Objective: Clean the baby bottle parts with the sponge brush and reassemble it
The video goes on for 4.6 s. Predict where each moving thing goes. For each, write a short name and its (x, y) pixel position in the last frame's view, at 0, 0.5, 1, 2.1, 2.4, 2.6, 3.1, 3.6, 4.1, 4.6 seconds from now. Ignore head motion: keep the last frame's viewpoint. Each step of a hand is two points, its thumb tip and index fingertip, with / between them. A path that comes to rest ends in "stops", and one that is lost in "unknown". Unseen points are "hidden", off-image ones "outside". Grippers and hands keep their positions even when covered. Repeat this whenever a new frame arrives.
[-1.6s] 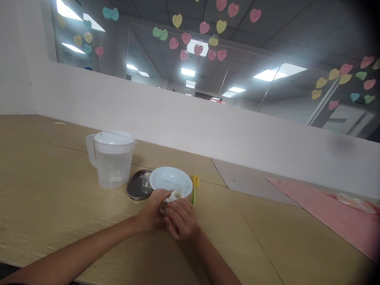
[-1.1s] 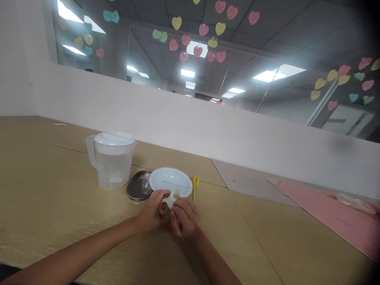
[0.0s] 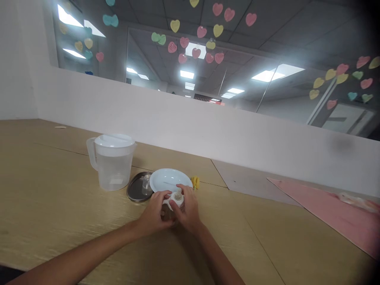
clear dome bottle cap: (147, 186) (147, 186) (145, 183) (171, 205) (181, 192) (178, 195) (176, 195) (174, 196) (177, 195) (178, 196)
left hand: (171, 218)/(171, 194) (170, 218)/(171, 194) (146, 180)/(149, 174) (165, 210)/(167, 205) (169, 208)/(169, 185) (171, 210)/(170, 185) (170, 210)/(174, 191) (170, 208)/(173, 195) (172, 216)/(172, 188) (172, 217)/(171, 187)
right hand: (171, 199)/(176, 187) (172, 199)/(177, 185) (171, 200)/(175, 189) (173, 209)/(178, 194) (175, 198)/(184, 183) (173, 203)/(178, 188) (173, 203)/(177, 189) (173, 202)/(175, 191) (175, 200)/(177, 193) (176, 198)/(179, 197)

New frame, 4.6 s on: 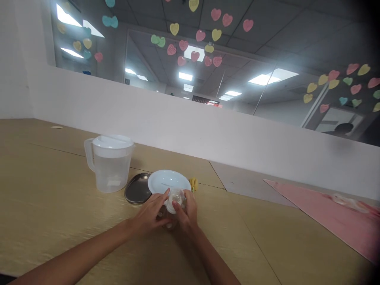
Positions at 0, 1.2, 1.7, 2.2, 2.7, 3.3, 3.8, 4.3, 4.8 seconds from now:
clear dome bottle cap: (177, 198) (192, 185) (180, 193) (166, 186) stops
left hand: (170, 219)/(169, 188) (172, 220)/(174, 195) (172, 220)/(174, 195) (172, 220)/(174, 195) (171, 220)/(174, 194) (173, 218)/(173, 194) (172, 216)/(171, 189) stops
right hand: (175, 200)/(177, 198) (186, 188)/(197, 178) (185, 189)/(188, 178) (184, 192)/(183, 184) (184, 191)/(179, 189) (168, 206)/(172, 189) (177, 203)/(179, 184) (170, 207)/(172, 189) (173, 205)/(170, 191)

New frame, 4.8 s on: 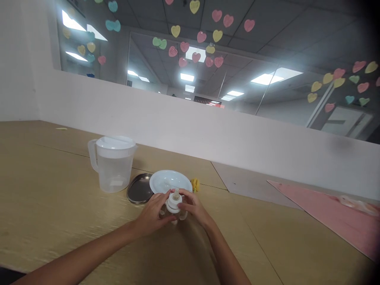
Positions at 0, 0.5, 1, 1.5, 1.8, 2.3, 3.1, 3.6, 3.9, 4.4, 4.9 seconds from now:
white screw collar ring: (175, 200) (176, 201) (176, 200) (176, 200) (176, 200) (181, 190) (203, 179) (202, 180) (196, 182) (183, 191) (187, 187)
clear silicone nipple: (176, 194) (177, 194) (177, 194) (177, 194) (177, 194) (183, 186) (212, 178) (210, 178) (202, 180) (185, 186) (191, 182)
right hand: (175, 205)/(172, 191) (179, 205)/(176, 185) (172, 207)/(174, 187) (173, 207)/(174, 186) (175, 208)/(175, 186) (181, 197)/(182, 184) (204, 183)/(207, 175) (202, 184)/(205, 175) (195, 186)/(199, 177) (181, 193)/(183, 185) (186, 189)/(187, 182)

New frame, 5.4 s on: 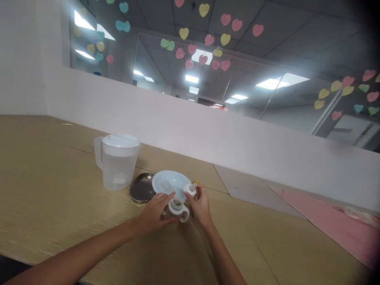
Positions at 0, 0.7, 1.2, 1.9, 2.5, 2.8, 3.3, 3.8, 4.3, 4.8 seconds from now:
white screw collar ring: (190, 190) (193, 191) (194, 190) (191, 191) (175, 192) stops
translucent lidded water pitcher: (119, 162) (119, 162) (119, 162) (119, 162) (119, 157) (119, 157) (134, 157) (135, 160) (137, 162) (147, 165)
left hand: (177, 219)/(177, 192) (176, 220)/(177, 192) (176, 219)/(177, 192) (176, 220)/(177, 192) (133, 170)/(111, 157) (132, 173)/(101, 159) (134, 174)/(116, 157) unknown
right hand: (186, 192)/(191, 186) (190, 193)/(193, 190) (196, 197)/(191, 191) (189, 193)/(191, 183) (182, 194)/(178, 195) (183, 194)/(180, 194) (189, 199)/(185, 194) (174, 210)/(174, 197) (174, 210)/(174, 197) (176, 210)/(178, 193)

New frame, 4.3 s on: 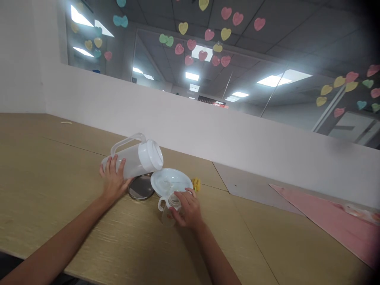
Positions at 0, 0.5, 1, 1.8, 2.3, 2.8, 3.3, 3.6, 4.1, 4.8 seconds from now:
white screw collar ring: (174, 189) (174, 189) (174, 189) (174, 189) (174, 189) (174, 189) (169, 183) (166, 180) (165, 179) (161, 175)
translucent lidded water pitcher: (135, 159) (145, 163) (153, 172) (118, 155) (118, 157) stops
yellow sponge brush with green handle: (197, 184) (197, 184) (197, 184) (197, 184) (197, 184) (197, 186) (199, 174) (200, 166) (182, 171) (171, 182)
left hand: (134, 174)/(124, 157) (139, 180)/(121, 161) (142, 183)/(129, 168) (130, 170)/(100, 157) (130, 171)/(100, 159) (142, 179)/(148, 175) (166, 189)/(171, 192) (167, 182)/(168, 183) (165, 181)/(167, 181) (164, 179)/(158, 179)
right hand: (172, 207)/(173, 194) (174, 207)/(176, 190) (173, 207)/(176, 191) (177, 202)/(177, 191) (193, 191)/(190, 187) (194, 198)/(195, 203) unknown

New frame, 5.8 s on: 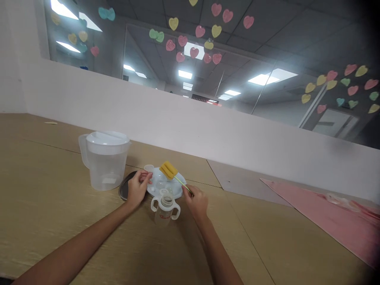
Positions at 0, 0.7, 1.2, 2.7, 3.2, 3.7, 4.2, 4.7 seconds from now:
white screw collar ring: (149, 169) (139, 176) hidden hidden hidden hidden hidden hidden
clear dome bottle cap: (161, 186) (161, 186) (161, 186) (158, 181) (153, 180) (137, 175) (137, 179) (139, 180)
yellow sponge brush with green handle: (170, 171) (171, 171) (173, 171) (165, 184) (162, 182) (162, 178) stops
left hand: (151, 173)/(149, 174) (143, 175)/(140, 178) (155, 173)/(155, 171) (151, 186)/(162, 178) (153, 185)/(157, 173) (143, 174)/(137, 166) (139, 181)/(138, 172) (137, 182)/(139, 170)
right hand: (185, 185)/(183, 188) (185, 185)/(184, 189) (187, 185)/(186, 190) (180, 193)/(181, 193) (180, 193)/(181, 189) (182, 191)/(182, 188) stops

